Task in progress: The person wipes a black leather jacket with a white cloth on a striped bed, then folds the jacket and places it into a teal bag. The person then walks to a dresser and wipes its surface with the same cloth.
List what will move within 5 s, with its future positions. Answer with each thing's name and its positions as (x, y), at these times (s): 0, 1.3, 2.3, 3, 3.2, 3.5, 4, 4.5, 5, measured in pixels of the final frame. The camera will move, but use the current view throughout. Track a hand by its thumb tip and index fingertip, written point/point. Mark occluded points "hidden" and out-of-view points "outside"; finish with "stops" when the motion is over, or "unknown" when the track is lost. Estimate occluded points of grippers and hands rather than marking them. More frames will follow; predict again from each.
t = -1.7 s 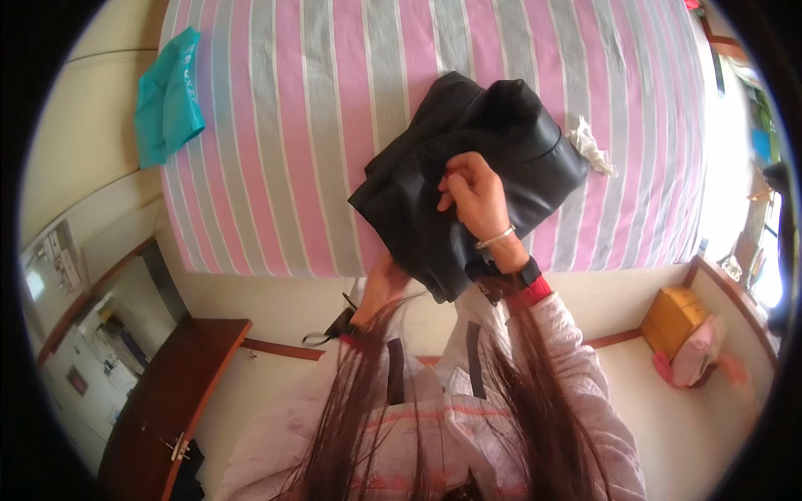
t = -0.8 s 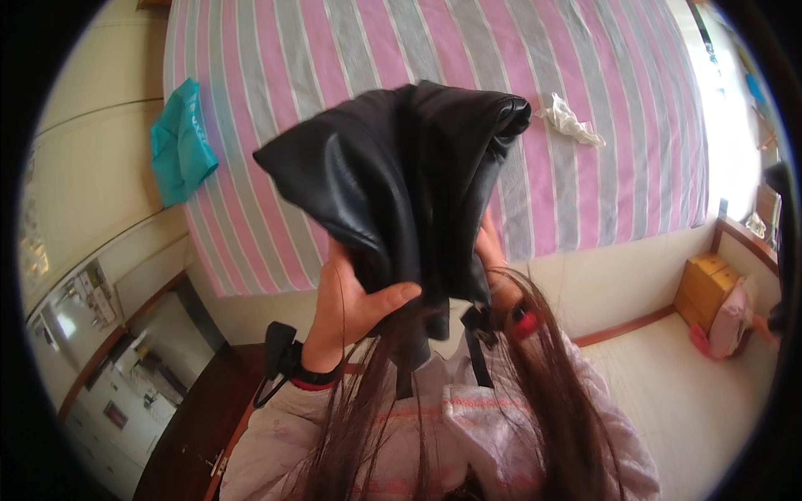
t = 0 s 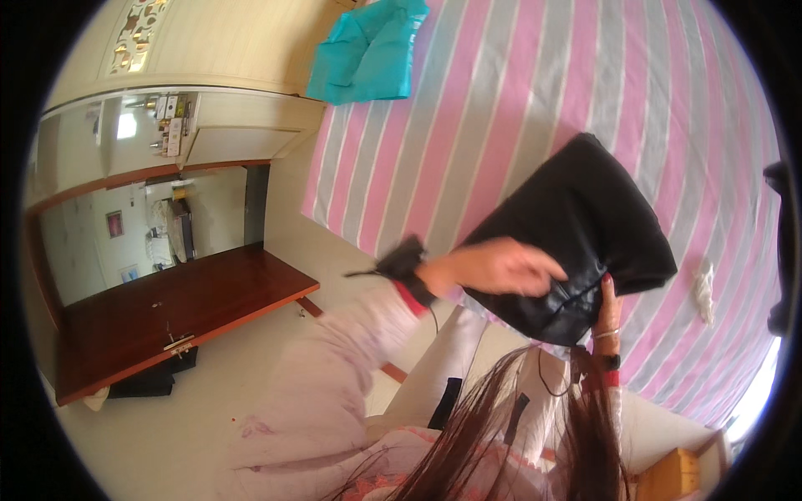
black leather jacket: (579, 232) (578, 272) (633, 419) outside (592, 481) (622, 447) (594, 434) (589, 388) (582, 342)
teal tote bag: (366, 55) (484, 158) (518, 274) (574, 243) (548, 272) (583, 262) (560, 254) (579, 240) (537, 213)
left hand: (530, 290)/(553, 273) (422, 84)/(396, 60) (594, 234)/(610, 193) (558, 225)/(568, 194) (602, 236)/(612, 210) (537, 221)/(565, 194) (506, 242)/(529, 212) (515, 257)/(534, 229) (467, 275)/(465, 238)
right hand: (608, 277)/(606, 266) (613, 304)/(619, 284) (635, 498)/(648, 479) unknown

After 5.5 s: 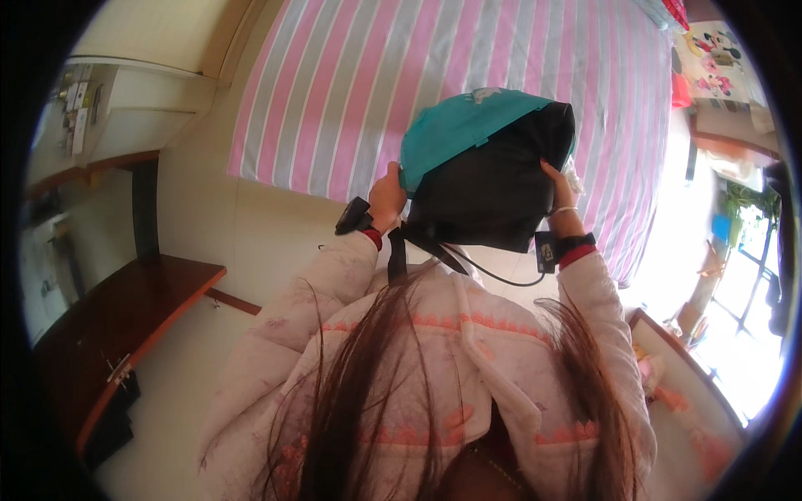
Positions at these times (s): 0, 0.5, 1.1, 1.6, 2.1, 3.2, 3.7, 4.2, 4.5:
black leather jacket: (491, 185) (504, 152) (501, 154) (500, 168) (479, 174) (450, 165) (451, 167) (456, 184) (452, 151)
teal tote bag: (457, 128) (469, 103) (457, 114) (461, 116) (417, 112) (430, 82) (444, 72) (464, 88) (456, 68)
left hand: (398, 182)/(395, 173) (429, 157)/(431, 157) (433, 172)/(439, 180) (432, 159)/(444, 170) (402, 160)/(398, 168) (426, 67)/(424, 68) (444, 58)/(450, 63) (414, 157)/(398, 137) (419, 114)/(411, 85)
right hand: (543, 159)/(537, 158) (552, 122)/(540, 128) (550, 130)/(541, 128) (554, 155)/(538, 155) (521, 156)/(512, 143) (489, 147)/(480, 140) (485, 149)/(477, 142) (495, 148)/(487, 138) (494, 123)/(489, 113)

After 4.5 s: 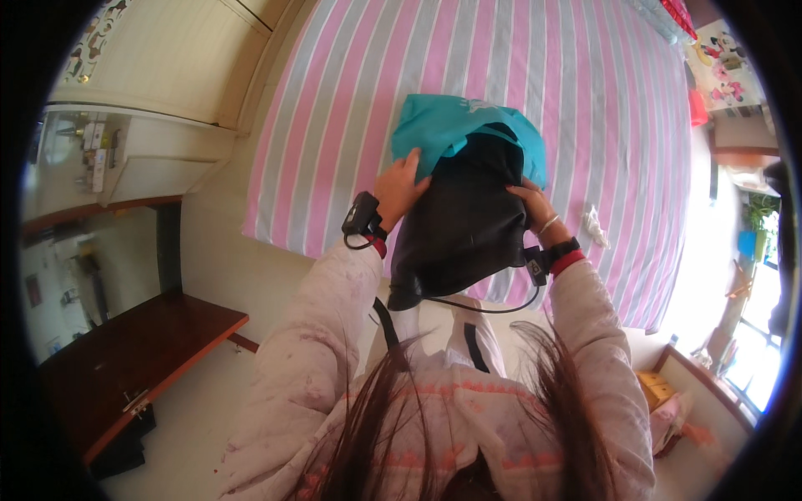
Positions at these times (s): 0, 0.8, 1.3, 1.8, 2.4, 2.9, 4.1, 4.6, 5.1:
black leather jacket: (461, 219) (418, 114) (397, 108) (403, 116) (418, 201) (431, 214) (487, 229) (437, 206) (395, 203)
teal tote bag: (461, 125) (480, 76) (459, 73) (485, 132) (415, 180) (416, 183) (407, 149) (387, 159) (360, 131)
left hand: (425, 180)/(414, 148) (353, 151)/(357, 143) (335, 107)/(344, 106) (334, 141)/(334, 132) (347, 204)/(343, 194) (317, 155)/(329, 160) (394, 132)/(408, 144) (335, 156)/(330, 168) (296, 85)/(307, 98)
right hand: (506, 185)/(500, 173) (513, 90)/(478, 95) (469, 134)/(494, 125) (471, 159)/(464, 181) (485, 225)/(491, 224) (474, 267)/(467, 268) (499, 250)/(524, 217) (464, 205)/(467, 199) (489, 272)/(497, 250)

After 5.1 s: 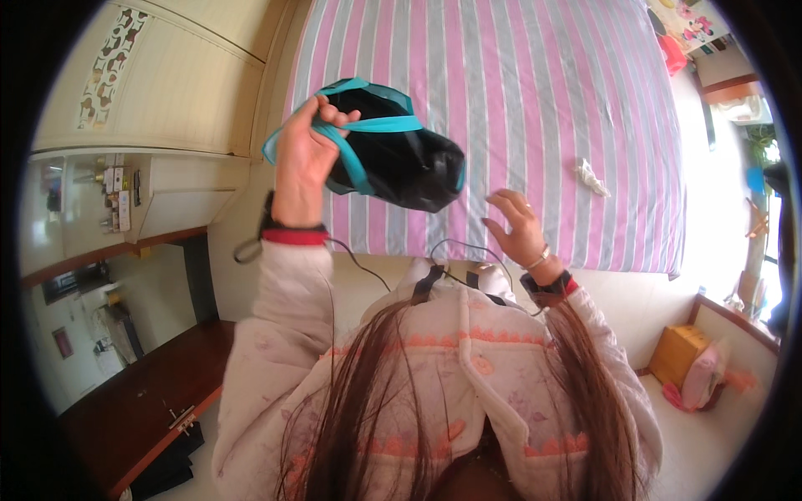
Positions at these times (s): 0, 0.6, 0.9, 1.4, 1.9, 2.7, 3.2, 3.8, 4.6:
black leather jacket: (395, 157) (392, 38) (423, 143) (445, 160) stops
teal tote bag: (363, 128) (370, 35) (445, 96) (461, 111) (472, 109) stops
white cloth: (591, 178) (591, 178) (591, 178) (584, 173) (522, 233) (311, 335) (231, 334) (171, 304) (130, 247)
left hand: (311, 94)/(321, 102) (398, 63)/(386, 63) (457, 174)/(455, 168) (469, 210)/(467, 201) (495, 229)/(482, 216) (307, 312)/(318, 307) (236, 327)/(242, 324) (166, 300)/(169, 293) (128, 245)/(129, 237)
right hand: (489, 218)/(491, 198) (589, 271)/(588, 267) (607, 267)/(605, 264) (586, 185)/(591, 173) (529, 234)/(520, 236) (313, 312)/(317, 309) (252, 324)/(247, 315) (180, 283)/(182, 282) (144, 227)/(147, 223)

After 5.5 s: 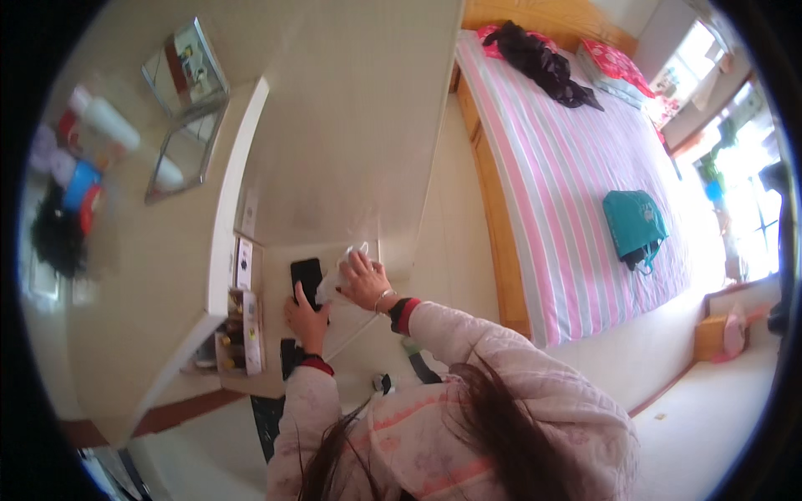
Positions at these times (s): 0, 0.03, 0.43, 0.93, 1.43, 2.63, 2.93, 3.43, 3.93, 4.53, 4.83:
white cloth: (341, 273) (340, 272) (338, 269) (320, 275) (302, 280) hidden hidden (273, 367) (279, 374) (242, 371) (302, 353)
black smartphone: (307, 282) (307, 282) (305, 295) (272, 370) (267, 318) (298, 264) (293, 272) (285, 287) stops
left hand: (324, 307)/(294, 286) (325, 308)/(296, 284) (321, 323)/(296, 295) (279, 386)/(272, 361) (275, 316)/(267, 299) (312, 266)/(281, 262) (318, 268)/(295, 262) (292, 376)/(285, 369) (275, 415)/(275, 410) stops
right hand: (343, 290)/(344, 263) (343, 293)/(345, 264) (342, 286)/(343, 257) (275, 276)/(276, 246) (309, 271)/(303, 248) (319, 360)/(312, 350) (318, 363)/(309, 353) (297, 375)/(275, 369) (296, 377)/(273, 377) (261, 375)/(240, 366) (327, 357)/(303, 349)

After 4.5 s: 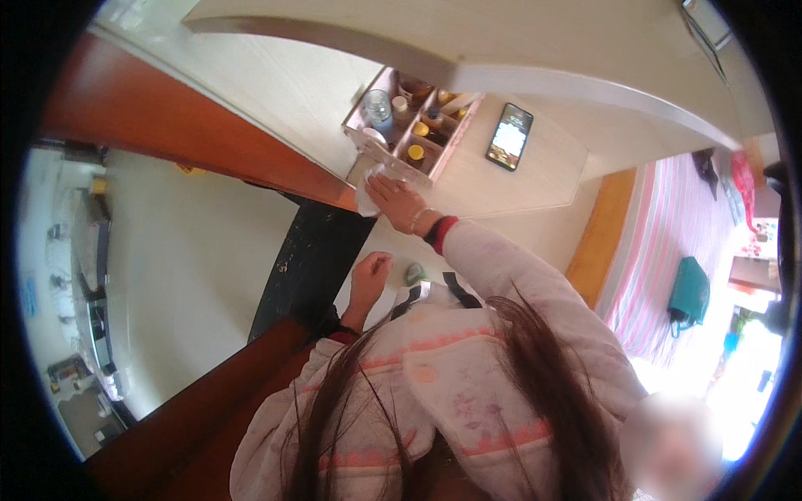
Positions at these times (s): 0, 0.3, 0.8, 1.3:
white cloth: (370, 192) (459, 208) (559, 147) (549, 177)
left hand: (387, 262)/(389, 257) (394, 258)/(395, 254) (422, 265)/(421, 260) (430, 262)/(428, 256)
right hand: (390, 207)/(372, 186) (480, 225)/(464, 204) (531, 155)/(544, 137) (553, 190)/(546, 169)

